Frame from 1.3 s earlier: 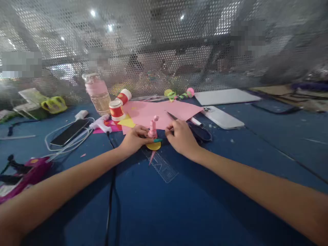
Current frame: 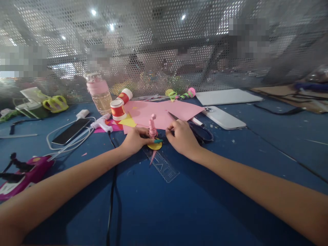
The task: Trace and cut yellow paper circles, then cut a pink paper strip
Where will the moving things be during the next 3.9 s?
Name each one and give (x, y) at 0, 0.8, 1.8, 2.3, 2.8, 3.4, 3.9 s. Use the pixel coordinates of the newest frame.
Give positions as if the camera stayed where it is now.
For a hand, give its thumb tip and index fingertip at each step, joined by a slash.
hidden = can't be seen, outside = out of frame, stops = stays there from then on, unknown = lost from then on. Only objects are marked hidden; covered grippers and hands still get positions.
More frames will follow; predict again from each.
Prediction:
pink paper spiral on yellow round base: (153, 132) (152, 129) (147, 127) (147, 128) (137, 122) (142, 126) (146, 131)
left hand: (156, 141)/(155, 140) (157, 139)/(155, 137) (153, 134)/(152, 131) (155, 135)/(152, 133) (147, 125)/(141, 126) (151, 133)/(146, 133) (157, 140)/(152, 137)
right hand: (168, 130)/(169, 132) (168, 130)/(168, 133) (166, 126)/(151, 131) (166, 127)/(151, 132) (158, 130)/(162, 134) (162, 126)/(156, 132) (157, 131)/(156, 147)

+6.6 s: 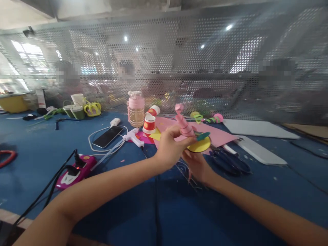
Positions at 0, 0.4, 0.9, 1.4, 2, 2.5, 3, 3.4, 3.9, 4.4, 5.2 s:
pink paper spiral on yellow round base: (188, 131) (177, 139) (179, 142) (179, 141) (180, 143) (181, 144) (179, 142) (180, 143) stops
left hand: (205, 138)/(196, 137) (188, 146)/(183, 141) (190, 150)/(183, 146) (189, 149)/(182, 146) (190, 151)/(184, 147) (191, 153)/(185, 149) (189, 149)/(184, 145) (190, 151)/(185, 147) stops

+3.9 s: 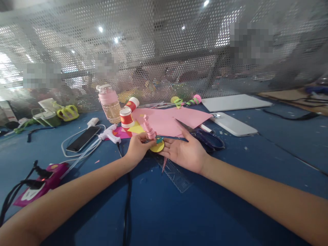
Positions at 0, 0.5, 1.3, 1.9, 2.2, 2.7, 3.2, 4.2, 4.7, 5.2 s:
pink paper spiral on yellow round base: (152, 135) (151, 136) (153, 136) (153, 136) (153, 136) (152, 136) (150, 133) (159, 96) (160, 99) hidden
left hand: (161, 143)/(156, 139) (160, 142)/(156, 138) (161, 143)/(157, 140) (161, 142)/(157, 140) (161, 144)/(158, 142) (162, 142)/(158, 139) (161, 140)/(156, 138) (160, 99)/(157, 99) (161, 99)/(158, 99) unknown
right hand: (177, 129)/(156, 135) (176, 131)/(156, 137) (175, 133)/(156, 138) (173, 133)/(157, 138) (174, 132)/(157, 138) (174, 132)/(157, 138) (177, 130)/(160, 133) (154, 151)/(160, 132) unknown

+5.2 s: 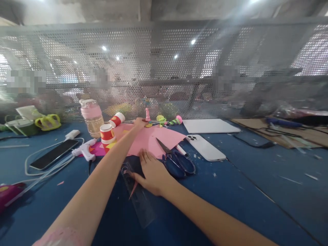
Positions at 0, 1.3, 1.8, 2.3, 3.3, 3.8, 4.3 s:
pink paper spiral on yellow round base: hidden (136, 118) (136, 110) (136, 111) (149, 121) stops
right hand: (129, 171)/(139, 152) (141, 129)/(144, 124) (144, 129)/(146, 126) (142, 129)/(144, 127) (158, 123)/(160, 122) (159, 126)/(161, 125) unknown

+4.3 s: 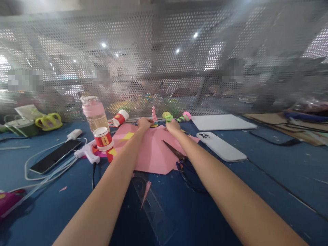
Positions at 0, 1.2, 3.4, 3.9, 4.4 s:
pink paper spiral on yellow round base: (154, 118) (154, 118) (142, 122) stops

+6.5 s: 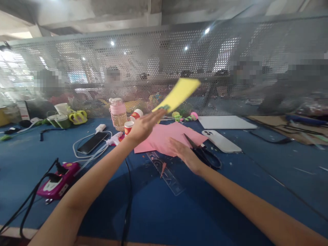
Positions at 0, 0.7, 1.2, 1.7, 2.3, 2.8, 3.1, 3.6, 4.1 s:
yellow paper sheet: (177, 95) (185, 139) (184, 140) (184, 141) (186, 136) (181, 139) (177, 140) (162, 114) (176, 136)
left hand: (154, 120)/(163, 112) (176, 151)/(178, 130) (176, 147)/(176, 128) (177, 142)/(175, 131) (154, 126)/(154, 126) (154, 128)/(163, 124) (163, 141)/(161, 141) (158, 119)/(155, 119) (165, 147)/(165, 144)
right hand: (173, 145)/(165, 139) (187, 135)/(177, 136) (183, 136)/(170, 136) (185, 137)/(173, 138) (190, 132)/(178, 132) unknown

